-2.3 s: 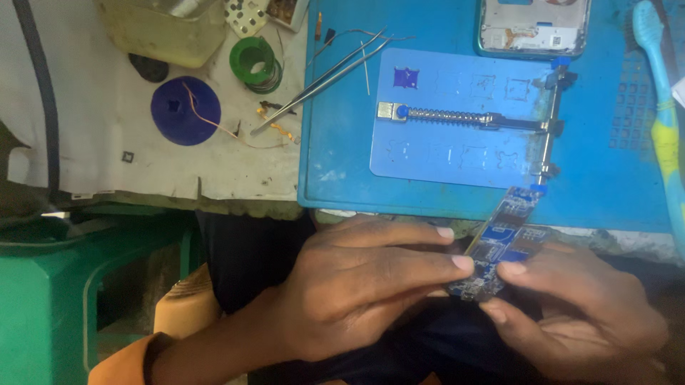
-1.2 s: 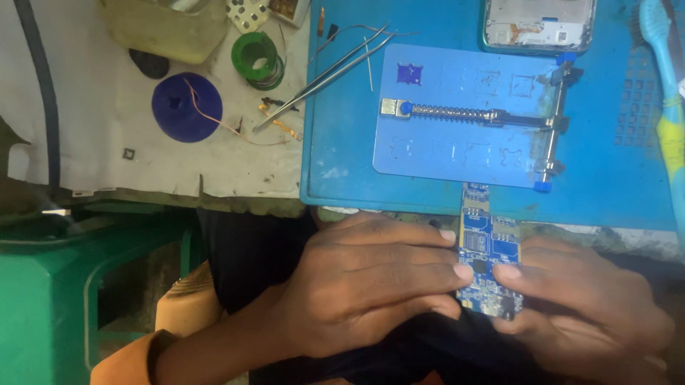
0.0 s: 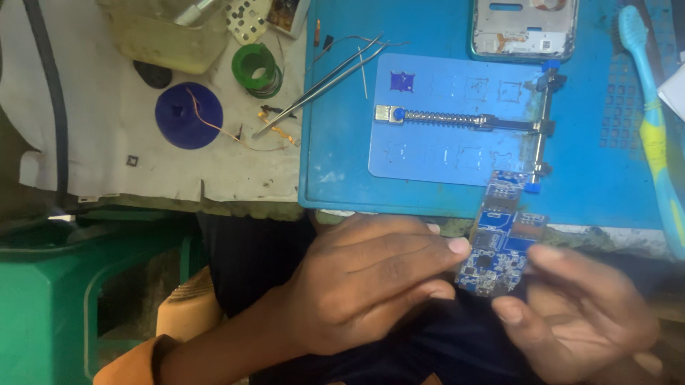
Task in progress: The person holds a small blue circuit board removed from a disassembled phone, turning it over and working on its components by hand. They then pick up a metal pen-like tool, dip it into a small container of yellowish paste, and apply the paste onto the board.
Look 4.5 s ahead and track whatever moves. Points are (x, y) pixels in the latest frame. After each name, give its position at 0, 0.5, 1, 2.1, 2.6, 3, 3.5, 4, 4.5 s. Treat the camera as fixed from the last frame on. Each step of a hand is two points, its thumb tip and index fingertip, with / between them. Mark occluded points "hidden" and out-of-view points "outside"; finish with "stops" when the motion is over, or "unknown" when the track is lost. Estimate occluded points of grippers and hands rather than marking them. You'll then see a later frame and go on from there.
small blue circuit board: (500, 237) (557, 111) (541, 146) (621, 99) (634, 105) (643, 106) (645, 108) (634, 131) (586, 183)
left hand: (451, 296)/(463, 244) (482, 220)/(497, 110) (462, 214)/(491, 131) (503, 196)/(561, 99) (519, 192)/(578, 91) (515, 190)/(581, 97) (516, 191)/(581, 100) (513, 224)/(567, 122) (536, 210)/(559, 180)
right hand: (506, 297)/(546, 248) (539, 206)/(643, 107) (528, 206)/(605, 140) (576, 174)/(682, 103) (581, 177)/outside (586, 180)/outside (587, 183)/outside (585, 196)/outside (606, 234)/(644, 173)

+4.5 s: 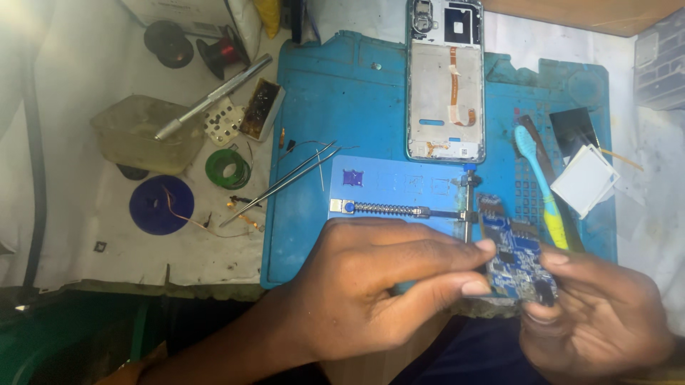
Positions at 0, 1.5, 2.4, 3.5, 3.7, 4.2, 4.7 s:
small blue circuit board: (515, 255) (527, 247) (529, 223) (530, 226) (531, 229) (535, 235) (539, 238)
left hand: (469, 286)/(484, 260) (463, 259)/(497, 205) (459, 258)/(493, 203) (459, 255)/(495, 201) (459, 257)/(496, 207) (456, 259)/(497, 213) (466, 266)/(500, 219)
right hand: (542, 296)/(564, 242) (552, 296)/(503, 272) (517, 288)/(551, 229) (520, 311)/(521, 254) (519, 306)/(544, 243) (515, 321)/(524, 261) (511, 296)/(527, 242)

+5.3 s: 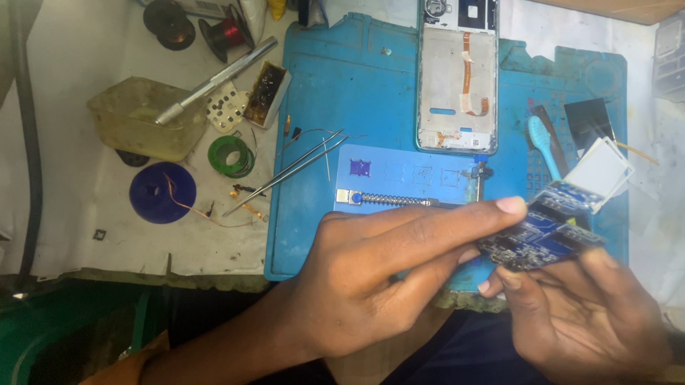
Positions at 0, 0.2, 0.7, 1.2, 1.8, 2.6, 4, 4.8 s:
small blue circuit board: (539, 230) (529, 231) (518, 240) (518, 233) (518, 234) (514, 241) (527, 260) (529, 257)
left hand: (471, 250)/(508, 203) (460, 247)/(482, 202) (458, 250)/(473, 222) (459, 261)/(475, 229) (464, 265)/(483, 231) (458, 271)/(477, 239) (458, 271)/(482, 245) (466, 280)/(492, 254)
right hand: (516, 302)/(505, 262) (545, 282)/(511, 240) (512, 291)/(551, 251) (520, 289)/(502, 243) (528, 291)/(490, 267) (532, 299)/(501, 274) (539, 287)/(533, 250) (535, 289)/(530, 249)

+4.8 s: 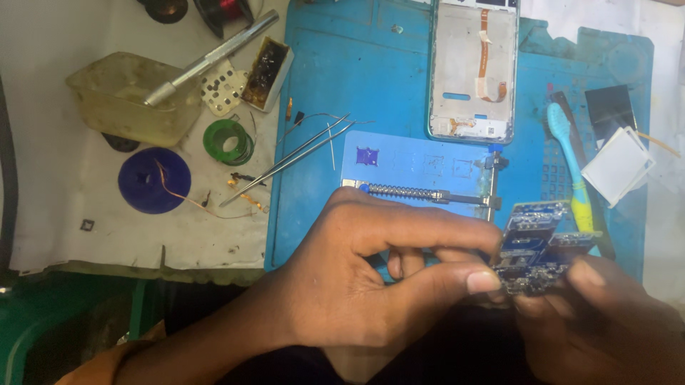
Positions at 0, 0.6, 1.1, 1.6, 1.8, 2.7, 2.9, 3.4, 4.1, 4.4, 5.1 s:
small blue circuit board: (537, 250) (532, 246) (525, 238) (518, 232) (516, 229) (523, 222) (524, 221) (525, 220) (508, 224) (506, 227) (500, 230)
left hand: (477, 277)/(504, 249) (469, 278)/(498, 244) (470, 268)/(498, 237) (464, 267)/(486, 230) (467, 266)/(486, 220) (460, 281)/(486, 214) (459, 281)/(484, 214) (457, 276)/(483, 213) (440, 263)/(470, 212) (437, 263)/(468, 216) (437, 265)/(464, 224)
right hand: (537, 281)/(534, 241) (537, 279)/(534, 237) (533, 281)/(531, 236) (528, 281)/(526, 234) (527, 280)/(525, 233) (516, 285)/(511, 226) (526, 282)/(505, 240) (534, 290)/(498, 256) (500, 297)/(520, 265) (494, 291)/(516, 260) (486, 299)/(499, 273)

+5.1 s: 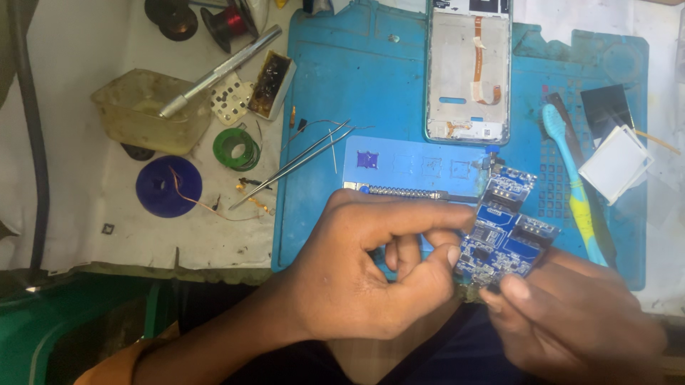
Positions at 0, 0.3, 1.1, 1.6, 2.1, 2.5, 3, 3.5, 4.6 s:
small blue circuit board: (501, 229) (494, 236) (510, 222) (510, 221) (508, 221) (502, 228) (497, 234) (484, 236) (490, 225)
left hand: (439, 263)/(464, 224) (440, 267)/(463, 222) (438, 259)/(469, 219) (433, 258)/(469, 219) (438, 260)/(468, 219) (448, 259)/(460, 230) (447, 255)/(464, 237) (450, 254)/(463, 230) (451, 266)/(454, 241)
right hand: (491, 298)/(502, 272) (480, 298)/(493, 276) (509, 296)/(524, 258) (507, 289)/(528, 257) (500, 289)/(520, 255) (490, 289)/(503, 254) (485, 284)/(508, 270) (471, 276)/(492, 263) (493, 282)/(508, 253)

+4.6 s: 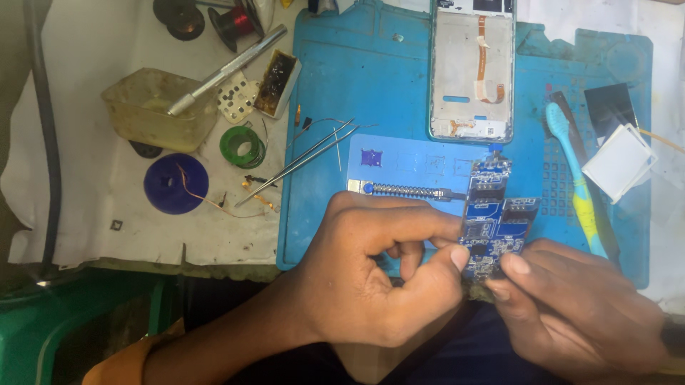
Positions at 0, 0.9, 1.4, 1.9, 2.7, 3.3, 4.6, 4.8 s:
small blue circuit board: (493, 224) (498, 224) (498, 224) (492, 225) (493, 219) (521, 211) (517, 212) (514, 208)
left hand: (454, 263)/(457, 239) (450, 250)/(467, 234) (454, 252)/(465, 246) (444, 251)/(452, 248) (450, 250)/(461, 243) (450, 237)/(470, 201) (464, 239)/(476, 215) (463, 250)/(471, 205)
right hand: (496, 280)/(511, 251) (490, 277)/(509, 257) (485, 271)/(508, 259) (470, 275)/(492, 261) (481, 274)/(500, 254) (513, 292)/(524, 258) (521, 286)/(533, 252) (518, 282)/(532, 250)

